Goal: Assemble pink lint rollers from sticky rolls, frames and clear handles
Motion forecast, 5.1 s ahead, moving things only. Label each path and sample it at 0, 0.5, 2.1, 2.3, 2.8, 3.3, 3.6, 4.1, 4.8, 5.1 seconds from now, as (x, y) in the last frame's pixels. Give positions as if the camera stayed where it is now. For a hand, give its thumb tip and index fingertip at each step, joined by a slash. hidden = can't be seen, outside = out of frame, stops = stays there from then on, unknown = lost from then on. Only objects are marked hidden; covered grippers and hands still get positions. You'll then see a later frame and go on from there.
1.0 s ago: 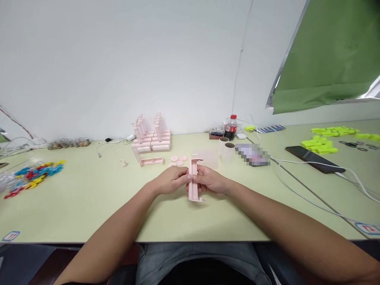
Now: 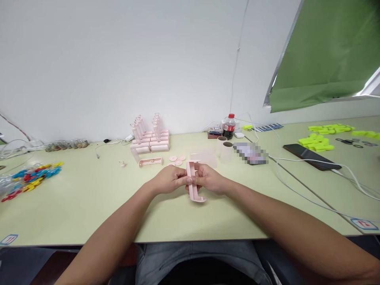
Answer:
pink roller frame: (194, 182) (193, 181) (191, 174) (193, 172) (191, 173) (192, 177) (191, 176) (191, 176) (185, 176) (186, 181)
flat metal tool: hidden hidden hidden (264, 124) (211, 162) (211, 166) (212, 166) (213, 165) (206, 171) (204, 180)
left hand: (194, 179)/(187, 188) (193, 179)/(187, 188) (186, 170)/(184, 182) (188, 169)/(188, 181) (189, 172)/(184, 183) (189, 174)/(185, 185) (189, 174)/(184, 184) (188, 173)/(184, 184) (184, 176)/(183, 182) (186, 182)/(183, 187)
right hand: (188, 180)/(185, 175) (188, 180)/(182, 175) (248, 129)/(256, 132) (256, 117)/(265, 119) (217, 148)/(218, 159) (218, 152)/(216, 164) (218, 154)/(217, 165) (220, 154)/(220, 165) (212, 162)/(204, 170) (211, 182)/(198, 182)

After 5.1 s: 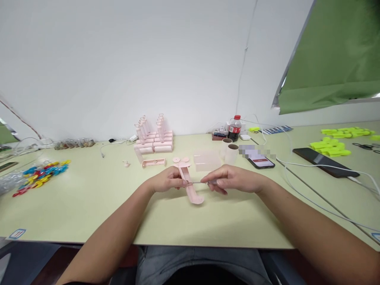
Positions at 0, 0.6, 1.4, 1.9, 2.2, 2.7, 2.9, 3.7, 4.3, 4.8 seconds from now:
pink roller frame: (189, 184) (188, 177) (189, 183) (190, 184) (189, 181) (187, 180) (184, 172) (188, 175) (189, 176) (187, 170)
flat metal tool: (208, 183) (205, 183) (199, 186) (200, 187) (212, 195) (214, 196) (204, 183) (200, 181) (200, 184) (199, 185)
left hand: (189, 185)/(186, 190) (187, 181)/(183, 175) (188, 187)/(182, 185) (191, 188)/(185, 185) (191, 186)/(187, 179) (193, 188)/(188, 180) (191, 181)/(186, 178) (195, 187)/(193, 188) (194, 187)/(192, 190) (196, 182)/(193, 185)
right hand: (215, 185)/(201, 185) (199, 179)/(199, 189) (197, 188)/(196, 194) (197, 188)/(196, 195) (195, 184)/(193, 190) (196, 187)/(195, 192) (199, 184)/(201, 191) (196, 185)/(195, 178) (197, 185)/(194, 181) (198, 179)/(193, 169)

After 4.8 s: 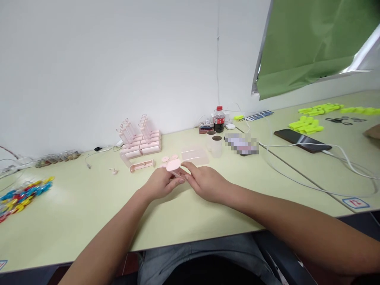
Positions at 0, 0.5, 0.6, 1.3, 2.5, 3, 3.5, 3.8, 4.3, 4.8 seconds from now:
pink roller frame: (175, 169) (177, 186) (177, 186) (181, 191) (186, 189) (184, 177) (188, 179) (191, 185) stops
clear plastic handle: hidden hidden hidden hidden hidden hidden (178, 173) (169, 165) (171, 167) (167, 158)
left hand: (185, 179)/(183, 182) (178, 179)/(170, 192) (179, 179)/(171, 192) (184, 186)/(171, 195) (193, 190)/(183, 193) (188, 179)/(180, 184) (184, 172)/(175, 179) (167, 174)/(169, 167) (170, 175)/(174, 164) (167, 159)/(170, 156)
right hand: (186, 175)/(182, 166) (184, 185)/(188, 196) (184, 187)/(189, 197) (188, 190)/(197, 198) (190, 188)/(185, 191) (189, 178)/(187, 180) (194, 184)/(196, 179) (202, 184)/(203, 183) (195, 174)/(195, 175) (209, 171)/(210, 175)

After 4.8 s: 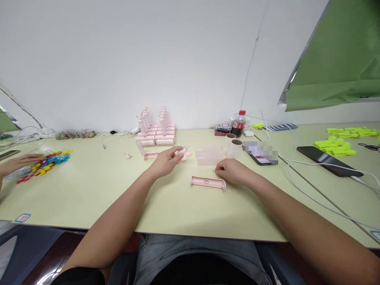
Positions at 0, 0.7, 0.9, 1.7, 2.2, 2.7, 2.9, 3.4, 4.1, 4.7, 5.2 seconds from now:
flat metal tool: hidden hidden (216, 163) (222, 164) (225, 157) (219, 161) (217, 161) (211, 165) (215, 167) (212, 168) (223, 174)
clear plastic handle: (181, 152) (200, 158) (201, 166) (197, 171) (143, 140) hidden hidden hidden (168, 160) (139, 152) (138, 150)
small pink plug: hidden hidden hidden (199, 171) (151, 167) (120, 165) (121, 164) (125, 159) stops
left hand: (183, 153)/(184, 151) (194, 165)/(198, 157) (202, 173)/(208, 161) (200, 166)/(199, 181) (153, 138)/(152, 141) (121, 168)/(113, 169) (123, 168)/(114, 165) (126, 157)/(118, 155) (171, 149)/(162, 153) (141, 146)/(133, 148) (177, 159)/(174, 162)
right hand: (220, 173)/(221, 178) (209, 167)/(209, 165) (206, 167)/(203, 165) (218, 162)/(209, 162) (214, 159)/(216, 156) (209, 164)/(211, 161) (208, 164)/(209, 161) (204, 168)/(206, 169) (204, 168)/(202, 170) (204, 170)/(204, 173) (227, 174)/(226, 173)

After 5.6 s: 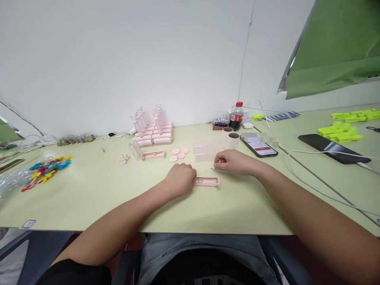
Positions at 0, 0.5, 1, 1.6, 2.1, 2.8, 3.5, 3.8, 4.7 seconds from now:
pink roller frame: (202, 182) (151, 164) (152, 158) stops
left hand: (193, 177)/(190, 181) (148, 163)/(144, 167) (150, 157)/(149, 159) (151, 155)/(149, 157) (155, 154)/(156, 151) (150, 157)/(150, 159) (155, 153)/(154, 154) unknown
right hand: (215, 167)/(218, 169) (209, 171)/(212, 173) (210, 170)/(212, 171) (209, 170)/(211, 172) (209, 170)/(211, 172) (208, 171)/(210, 172) (208, 172)/(209, 173) (208, 172)/(209, 173) (216, 162)/(217, 165)

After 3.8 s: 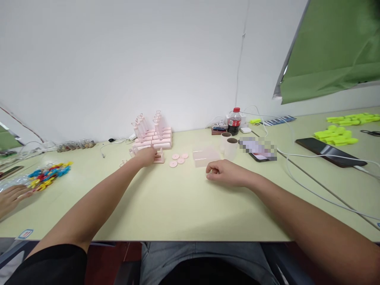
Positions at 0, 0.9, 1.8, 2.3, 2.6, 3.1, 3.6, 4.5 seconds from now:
flat metal tool: hidden (221, 174) (253, 165) (252, 159) (253, 158) (255, 161) (257, 165) (257, 165)
assembled pink lint roller: (160, 131) (160, 131) (160, 131) (160, 131) (160, 131) (160, 131) (195, 123) (193, 160)
right hand: (208, 177)/(209, 177) (215, 167)/(217, 170) (250, 166)/(253, 165) (246, 155)/(250, 156) (241, 144)/(248, 149) (218, 152)/(229, 157) (210, 156)/(210, 144) (204, 163)/(201, 157)

